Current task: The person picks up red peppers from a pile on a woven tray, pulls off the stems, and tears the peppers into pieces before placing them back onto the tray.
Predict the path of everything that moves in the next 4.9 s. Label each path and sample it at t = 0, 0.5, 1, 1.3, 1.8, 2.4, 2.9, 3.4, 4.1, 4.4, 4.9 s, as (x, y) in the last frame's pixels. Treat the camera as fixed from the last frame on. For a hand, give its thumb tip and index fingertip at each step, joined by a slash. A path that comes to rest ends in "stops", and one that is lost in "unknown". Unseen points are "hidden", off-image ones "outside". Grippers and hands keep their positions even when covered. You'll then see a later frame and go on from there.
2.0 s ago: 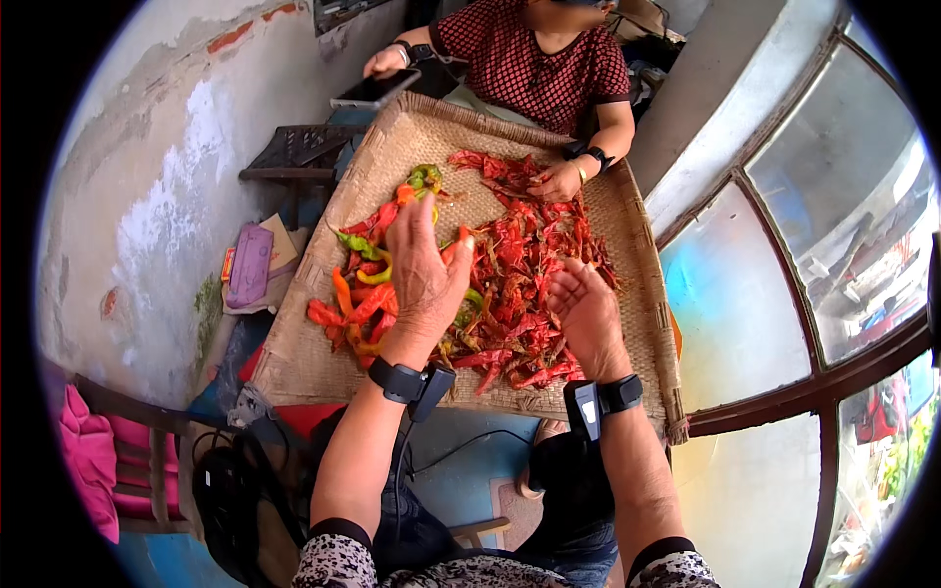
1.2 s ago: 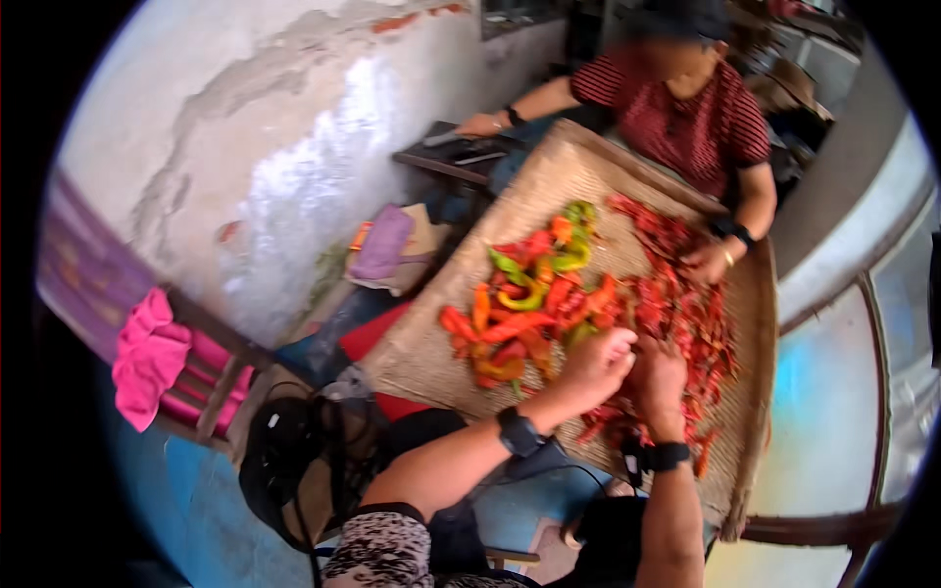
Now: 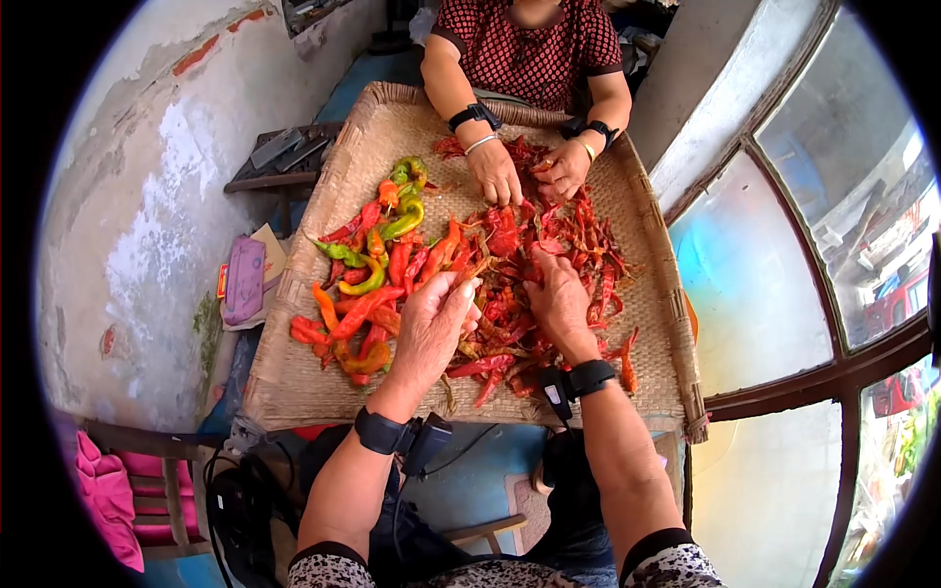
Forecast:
shriveled orange-brown pepper: (472, 272) (478, 287) hidden hidden hidden hidden hidden hidden (482, 295) stops
curved red pepper: hidden (552, 271) (524, 286) (505, 298) (539, 279) (569, 244) (697, 283) hidden hidden hidden hidden
small dried red pepper: hidden hidden hidden hidden hidden hidden hidden hidden hidden (592, 292) (655, 259)
left hand: (470, 280)/(479, 284) (471, 292)/(481, 289) (484, 290)/(489, 283) (510, 304)/(514, 308) (495, 291)/(505, 294) (468, 283)/(479, 286) (479, 309)/(483, 302) (489, 316)/(491, 306) (479, 301)/(479, 275) stops
right hand: (533, 281)/(537, 247) (552, 274)/(556, 274) (540, 298)/(542, 306) (524, 312)/(526, 315) (551, 293)/(544, 291) (578, 267)/(573, 271) (693, 285)/(685, 282) (504, 350)/(509, 347) (644, 269)/(632, 269) (587, 293)/(600, 279) (655, 272)/(660, 260)

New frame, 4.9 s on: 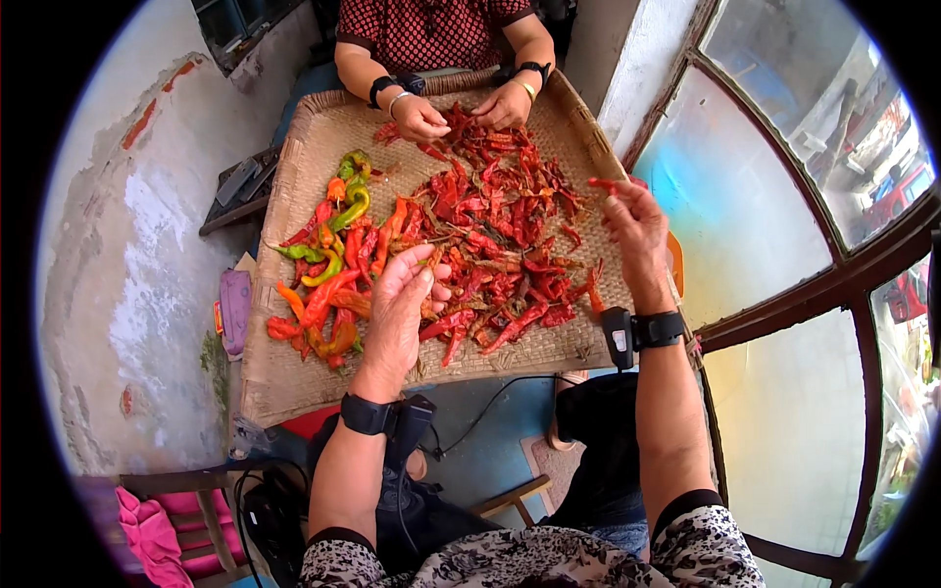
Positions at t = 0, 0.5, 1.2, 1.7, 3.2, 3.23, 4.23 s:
shriveled orange-brown pepper: (435, 259) (451, 264) (452, 265) (462, 263) (465, 273) stops
slim orange-red pepper: (594, 288) (594, 288) (632, 219) (603, 210) (686, 204) (687, 212) hidden
long brownish-red pepper: hidden hidden hidden hidden (591, 231) (591, 231) (653, 210)
left hand: (427, 267)/(429, 243) (444, 270)/(448, 251) (445, 268)/(448, 250) (453, 269)/(457, 252) (455, 276)/(459, 260) stops
right hand: (607, 196)/(611, 184) (622, 239)/(631, 231) (643, 199)/(637, 200) (684, 206)/(668, 199) (682, 206)/(672, 203) (684, 209)/(674, 206) (655, 196)/(658, 192)

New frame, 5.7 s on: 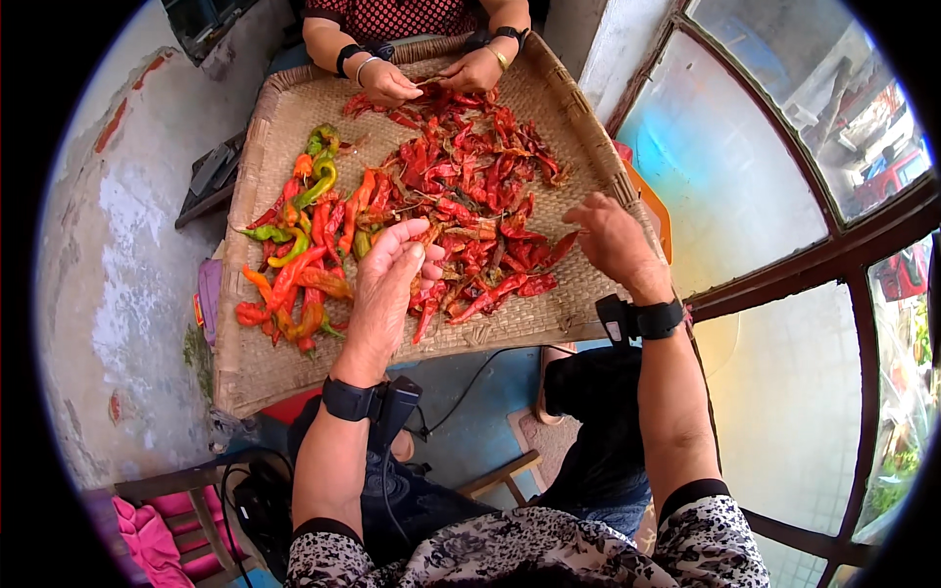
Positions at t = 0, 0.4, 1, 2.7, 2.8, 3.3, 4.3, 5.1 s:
shriveled orange-brown pepper: (429, 235) (432, 234) (437, 231) (458, 247) (461, 244) (662, 184) hidden hidden
thin dark red pepper: (560, 248) (559, 199) hidden hidden hidden hidden hidden hidden
right hand: (590, 222)/(572, 209) (579, 211)/(577, 211) (552, 225)/(547, 211) (461, 288)/(461, 283) (464, 286)/(463, 283) (664, 194)/(675, 179) (541, 241)/(538, 238) (653, 177)/(668, 164)

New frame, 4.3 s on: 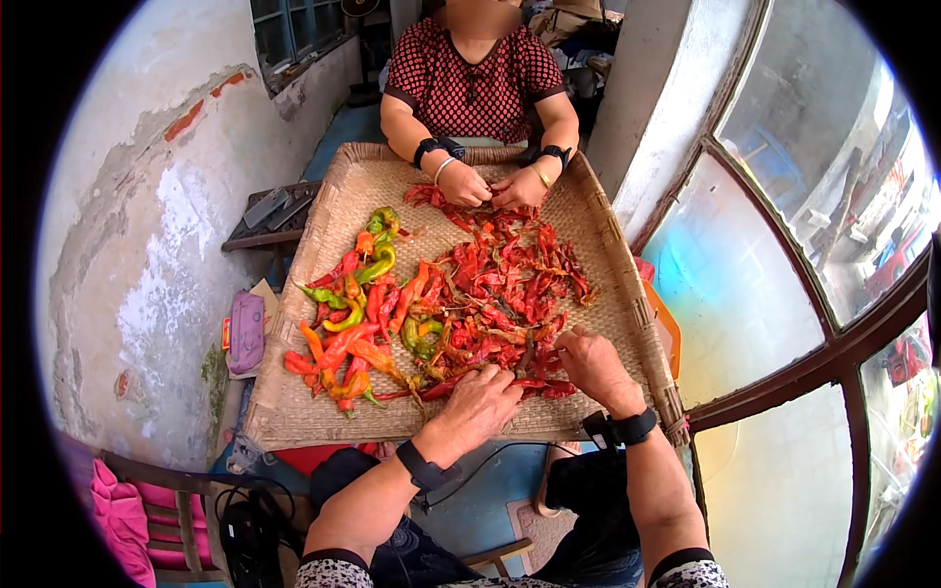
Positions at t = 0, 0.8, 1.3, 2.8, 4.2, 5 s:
left hand: (510, 407)/(515, 389) (489, 373)/(498, 365) (459, 327)/(467, 314) (455, 311)/(460, 303) (481, 337)/(489, 330) (439, 316)/(439, 295)
right hand: (564, 351)/(562, 348) (667, 300)/(682, 288) (558, 352)/(548, 340) (621, 294)/(633, 275) (684, 307)/(700, 302) (555, 303)/(565, 296)

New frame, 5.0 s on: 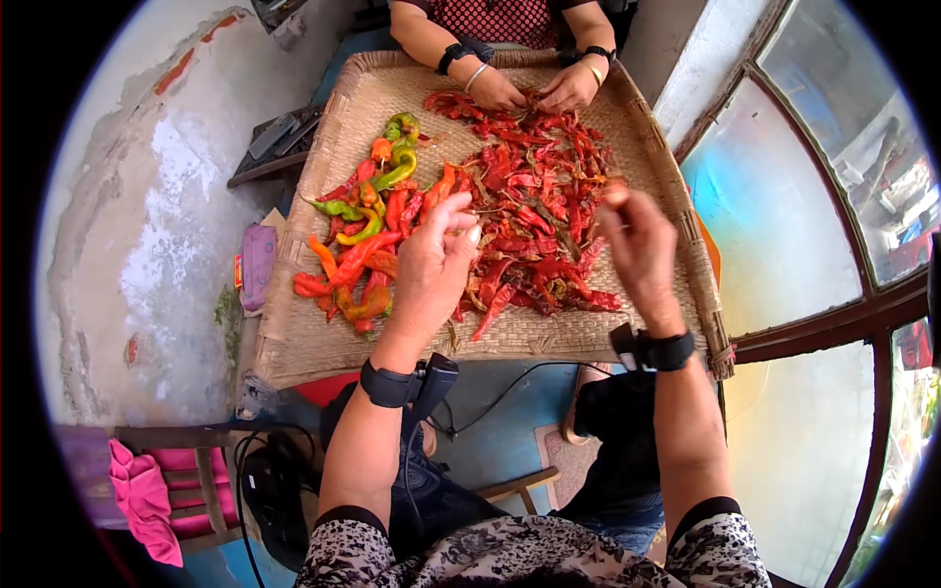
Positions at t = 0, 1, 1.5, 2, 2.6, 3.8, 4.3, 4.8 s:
long dried red pepper: hidden (515, 244) (674, 182) hidden hidden hidden hidden hidden
red pepper with long stem: hidden hidden hidden (579, 255) (697, 186) hidden hidden hidden
small red pepper with stem: hidden hidden hidden hidden hidden hidden (576, 198) (735, 204)
narrow bright red pepper: hidden (444, 232) (472, 243) (480, 243) hidden hidden hidden hidden
left hand: (469, 217)/(467, 195) (439, 241)/(438, 216) (466, 249)/(466, 229) (471, 249)/(473, 232) (474, 256)/(476, 242) (460, 245)/(461, 230) (454, 246)/(453, 233) (480, 244)/(481, 233)
right hand: (599, 206)/(609, 200) (544, 245)/(545, 235) (678, 204)/(678, 199) (593, 244)/(579, 233) (685, 198)/(691, 195) (541, 232)/(537, 189) (566, 204)/(565, 196) (726, 206)/(733, 198)

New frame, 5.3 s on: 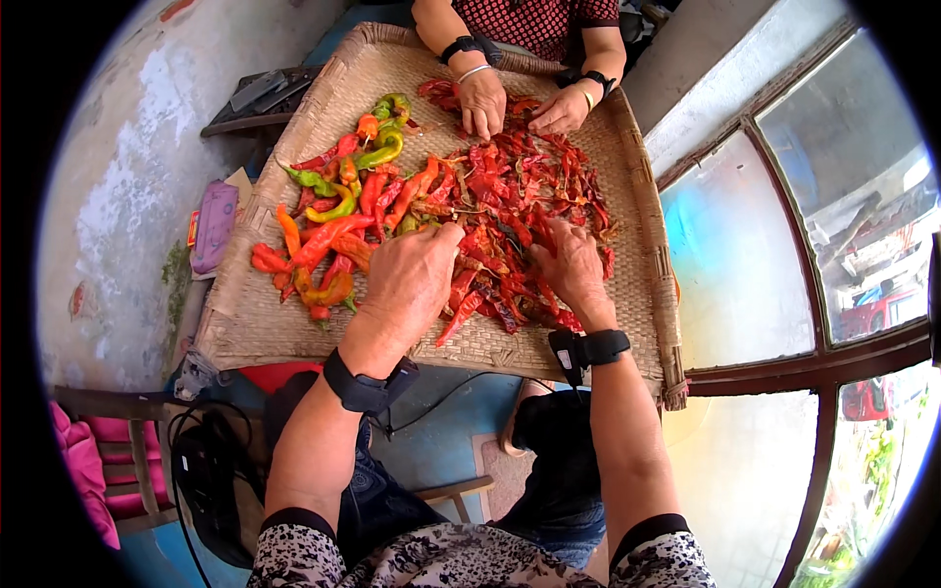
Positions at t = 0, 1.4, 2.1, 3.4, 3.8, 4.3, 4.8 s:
wide wrinkled red pepper: (566, 319) (566, 319) (566, 319) (566, 319) (566, 319) (569, 309) (622, 272)
left hand: (450, 246)/(453, 233) (475, 263)/(475, 251) (456, 253)/(456, 245) (453, 262)/(451, 255) (454, 261)/(454, 256) (450, 253)/(447, 250) (455, 259)/(459, 248)
right hand: (538, 247)/(551, 218) (580, 248)/(577, 232) (577, 251)/(580, 237) (634, 239)/(630, 227) (611, 281)/(618, 260) (570, 276)/(572, 270) (637, 247)/(639, 231)

